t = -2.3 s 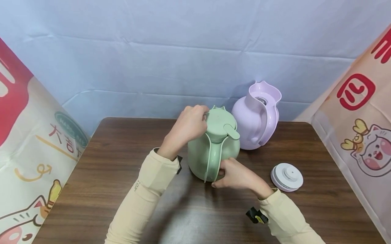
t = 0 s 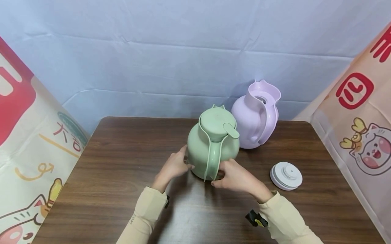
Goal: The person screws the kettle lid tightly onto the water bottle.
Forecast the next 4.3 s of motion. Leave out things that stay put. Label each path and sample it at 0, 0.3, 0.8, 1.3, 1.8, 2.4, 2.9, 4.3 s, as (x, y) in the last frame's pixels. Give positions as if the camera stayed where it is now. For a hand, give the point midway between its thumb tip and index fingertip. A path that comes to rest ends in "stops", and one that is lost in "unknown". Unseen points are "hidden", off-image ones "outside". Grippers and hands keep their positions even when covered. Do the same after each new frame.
green thermos jug with lid: (213, 145) (213, 145) (213, 145) (213, 145) (212, 146) (211, 145) (210, 144) (193, 136)
left hand: (196, 155) (196, 156) (197, 156) (198, 159) (199, 162) (199, 164) (198, 163) (186, 156)
right hand: (217, 180) (217, 180) (216, 179) (216, 180) (218, 179) (223, 180) (223, 178) (206, 166)

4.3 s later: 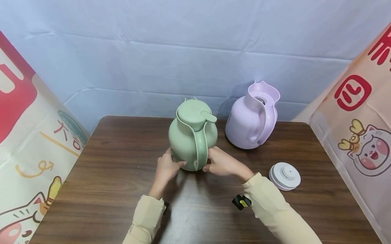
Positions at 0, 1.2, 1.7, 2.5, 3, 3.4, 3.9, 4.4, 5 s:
green thermos jug with lid: (193, 136) (183, 130) (179, 127) (176, 122) (175, 120) (174, 118) stops
left hand: (185, 156) (174, 146) (172, 144) (169, 140) (168, 136) (167, 134) (166, 131) stops
right hand: (206, 165) (194, 156) (190, 153) (189, 151) (189, 146) (188, 143) (184, 142) stops

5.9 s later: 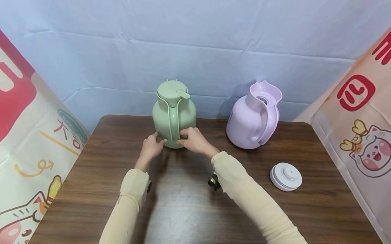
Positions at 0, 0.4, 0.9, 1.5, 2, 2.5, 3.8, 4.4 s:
left hand: (167, 135) (168, 138) (176, 149) (183, 157) (188, 161) (193, 165) (202, 176) (204, 179)
right hand: (180, 141) (187, 144) (196, 155) (204, 164) (210, 170) (219, 169) (252, 162) (266, 155)

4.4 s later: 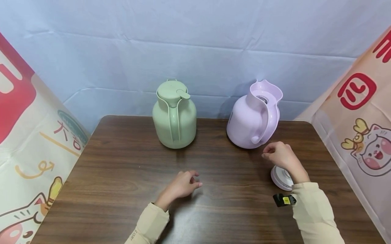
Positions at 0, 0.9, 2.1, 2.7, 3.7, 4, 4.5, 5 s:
lilac thermos jug: (254, 117) (254, 117) (254, 117) (254, 117) (253, 120) (253, 121) (251, 125) (249, 129)
left hand: (205, 180) (207, 187) (203, 187) (192, 185) (193, 179) (195, 177) (196, 173) (197, 172)
right hand: (267, 155) (270, 143) (268, 143) (266, 143) (264, 145) (264, 147) (263, 152) (259, 158)

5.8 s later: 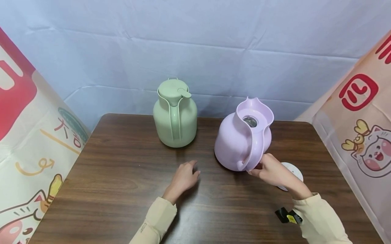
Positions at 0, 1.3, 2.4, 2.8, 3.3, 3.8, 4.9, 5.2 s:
lilac thermos jug: (244, 137) (233, 146) (222, 146) (218, 144) (216, 143) stops
left hand: (203, 166) (210, 160) (203, 158) (200, 156) (198, 154) (197, 155) (207, 174) (214, 176)
right hand: (251, 168) (243, 184) (233, 184) (230, 183) (226, 180) (224, 179) (228, 175) (232, 173)

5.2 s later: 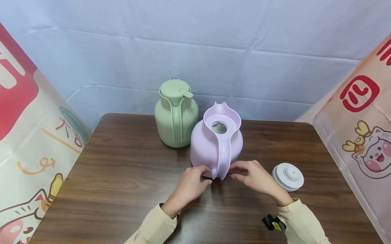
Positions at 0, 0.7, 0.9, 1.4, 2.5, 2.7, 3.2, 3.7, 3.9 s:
right hand: (233, 173) (239, 171) (241, 170) (248, 168) (281, 164) (283, 166) (284, 171) (286, 173) (287, 173)

